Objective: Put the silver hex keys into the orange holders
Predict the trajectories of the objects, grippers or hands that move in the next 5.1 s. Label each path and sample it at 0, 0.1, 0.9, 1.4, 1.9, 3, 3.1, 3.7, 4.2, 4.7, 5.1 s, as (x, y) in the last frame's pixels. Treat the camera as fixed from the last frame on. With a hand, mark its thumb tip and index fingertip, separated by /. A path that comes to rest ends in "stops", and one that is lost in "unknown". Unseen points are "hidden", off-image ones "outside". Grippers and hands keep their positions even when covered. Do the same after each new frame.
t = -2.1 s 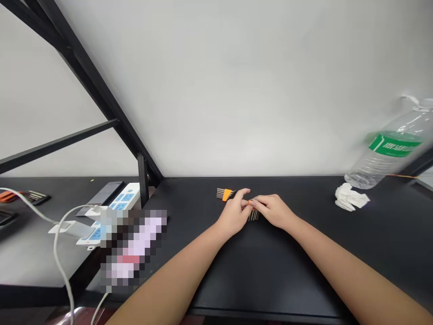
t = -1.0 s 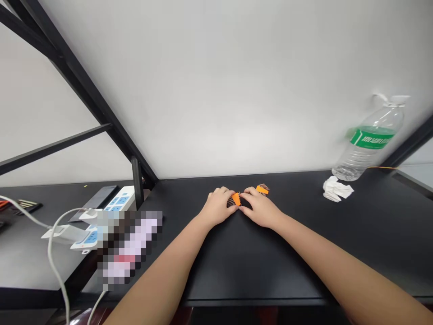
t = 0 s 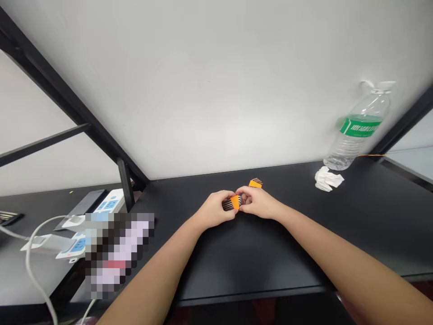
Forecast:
orange hex key holder: (235, 202) (235, 203) (227, 203) (233, 204) (233, 206) (231, 201) (232, 202) (233, 202) (227, 199) (229, 196) (231, 198)
left hand: (235, 211)/(240, 200) (238, 212)/(240, 200) (232, 212)/(233, 201) (238, 214)/(236, 204) (238, 216)/(237, 205) (237, 211)/(234, 200) (237, 212)/(236, 200) (235, 211)/(237, 200) (231, 207)/(231, 196) (234, 205)/(232, 193) (236, 208)/(235, 197)
right hand: (242, 208)/(235, 199) (242, 209)/(235, 198) (255, 193)/(251, 194) (242, 203)/(237, 202) (244, 204)/(240, 202) (242, 201)/(239, 201) (242, 203)/(239, 201) (241, 203)/(238, 202) (256, 202)/(253, 203) (255, 196)/(246, 197) (250, 196)/(244, 193)

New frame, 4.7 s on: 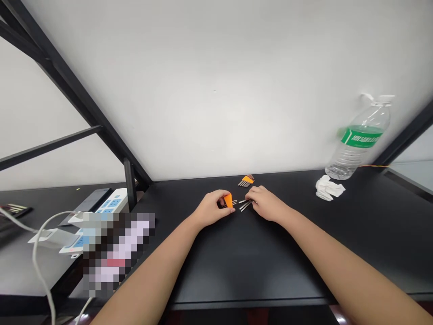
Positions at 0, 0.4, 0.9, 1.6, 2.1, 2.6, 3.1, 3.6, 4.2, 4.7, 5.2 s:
thin silver hex key: hidden hidden hidden hidden hidden (237, 208) (239, 207) (254, 206) (251, 204) (248, 208) hidden
right hand: (255, 202)/(246, 203) (250, 202)/(244, 199) (256, 204)/(251, 205) (259, 199)/(250, 200) (259, 200)/(251, 198) (243, 208)/(239, 209) (251, 208)/(246, 207) (267, 204)/(262, 206) (258, 199)/(253, 197) (258, 202)/(257, 203) (249, 202)/(248, 200)

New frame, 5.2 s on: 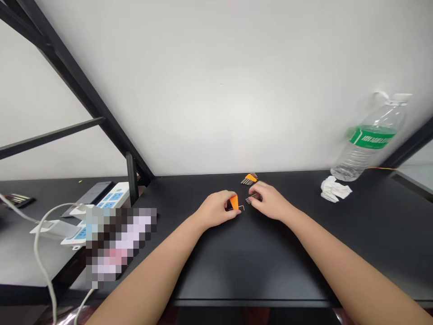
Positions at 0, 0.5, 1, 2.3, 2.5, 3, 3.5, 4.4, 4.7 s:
orange hex key holder: (234, 202) (231, 202) (234, 202) (233, 202) (233, 201) (230, 198) (231, 197) (234, 192) (234, 193)
smallest silver hex key: (242, 207) (251, 209) (251, 209) (251, 209) (251, 209) (251, 209) (251, 209) hidden hidden
left hand: (239, 212)/(238, 202) (235, 211)/(235, 200) (237, 213)/(238, 198) (235, 210)/(238, 196) (236, 210)/(237, 197) (234, 207)/(235, 194) (235, 205)/(235, 194) (239, 199)/(241, 194) (239, 201)/(240, 195)
right hand: (252, 199)/(251, 198) (259, 204)/(256, 204) (264, 204)/(263, 208) (263, 204)/(269, 207) (257, 204)/(253, 195) (259, 195)/(252, 192) (264, 194)/(263, 194) (256, 187)/(249, 188) (256, 187)/(249, 188)

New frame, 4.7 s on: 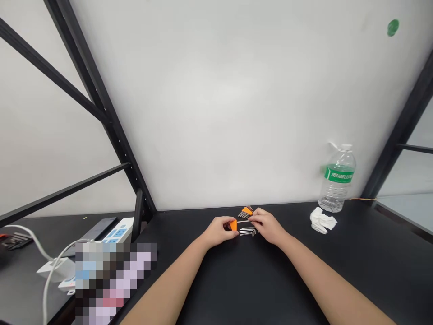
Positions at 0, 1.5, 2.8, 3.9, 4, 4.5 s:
left hand: (238, 234)/(240, 228) (238, 232)/(239, 219) (239, 230)/(237, 217) (240, 232)/(240, 220) stops
right hand: (253, 220)/(247, 221) (256, 221)/(252, 222) (258, 227)/(256, 231) (250, 223)/(246, 227) (250, 222)/(247, 226) (253, 226)/(249, 227)

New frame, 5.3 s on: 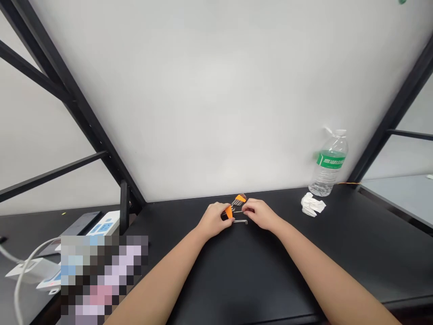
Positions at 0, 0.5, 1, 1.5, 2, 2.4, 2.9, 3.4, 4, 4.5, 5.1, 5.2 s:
thin silver hex key: (240, 222) (240, 222) (240, 222) (240, 222) (240, 222) (240, 222) (240, 222) (240, 222) (240, 222) (245, 215) (240, 214) (240, 212)
left hand: (234, 219)/(233, 211) (233, 218)/(233, 207) (236, 221)/(237, 214) (234, 220)/(235, 210) (233, 219)/(233, 208) (234, 218)/(234, 208) (234, 218)/(234, 207) (234, 219)/(235, 207) (235, 218)/(236, 204) (233, 217)/(234, 204) (233, 215)/(233, 200) (233, 214)/(232, 200)
right hand: (248, 211)/(245, 215) (246, 209)/(241, 213) (245, 214)/(239, 213) (253, 221)/(251, 221) (252, 216)/(249, 217) (247, 212)/(245, 217) (247, 211)/(244, 215) (247, 212)/(244, 218) (247, 214)/(243, 219) (249, 215)/(248, 217) stops

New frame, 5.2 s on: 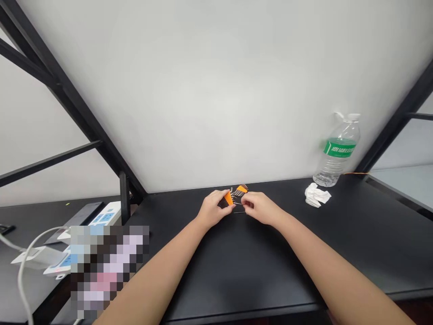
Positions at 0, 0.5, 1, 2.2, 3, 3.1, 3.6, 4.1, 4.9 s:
orange hex key holder: (229, 199) (229, 199) (231, 203) (229, 200) (230, 202) (230, 202) (232, 205) (230, 201) (219, 197)
orange holder with hex keys: (242, 190) (242, 190) (242, 190) (242, 190) (242, 190) (242, 190) (242, 190) (242, 190) (244, 199)
left hand: (232, 206)/(231, 191) (232, 206)/(231, 191) (235, 209)/(235, 195) (232, 207)/(232, 193) (234, 209)/(234, 195) (234, 210)/(234, 196) (235, 211)/(237, 198) (232, 208)/(232, 194) (223, 199)/(223, 192)
right hand: (248, 207)/(245, 210) (246, 205)/(246, 209) (246, 203)/(243, 209) (252, 218)/(251, 219) (247, 206)/(243, 211) (246, 206)/(244, 212) (244, 207)/(242, 213) (237, 208)/(233, 211) (244, 200)/(241, 197)

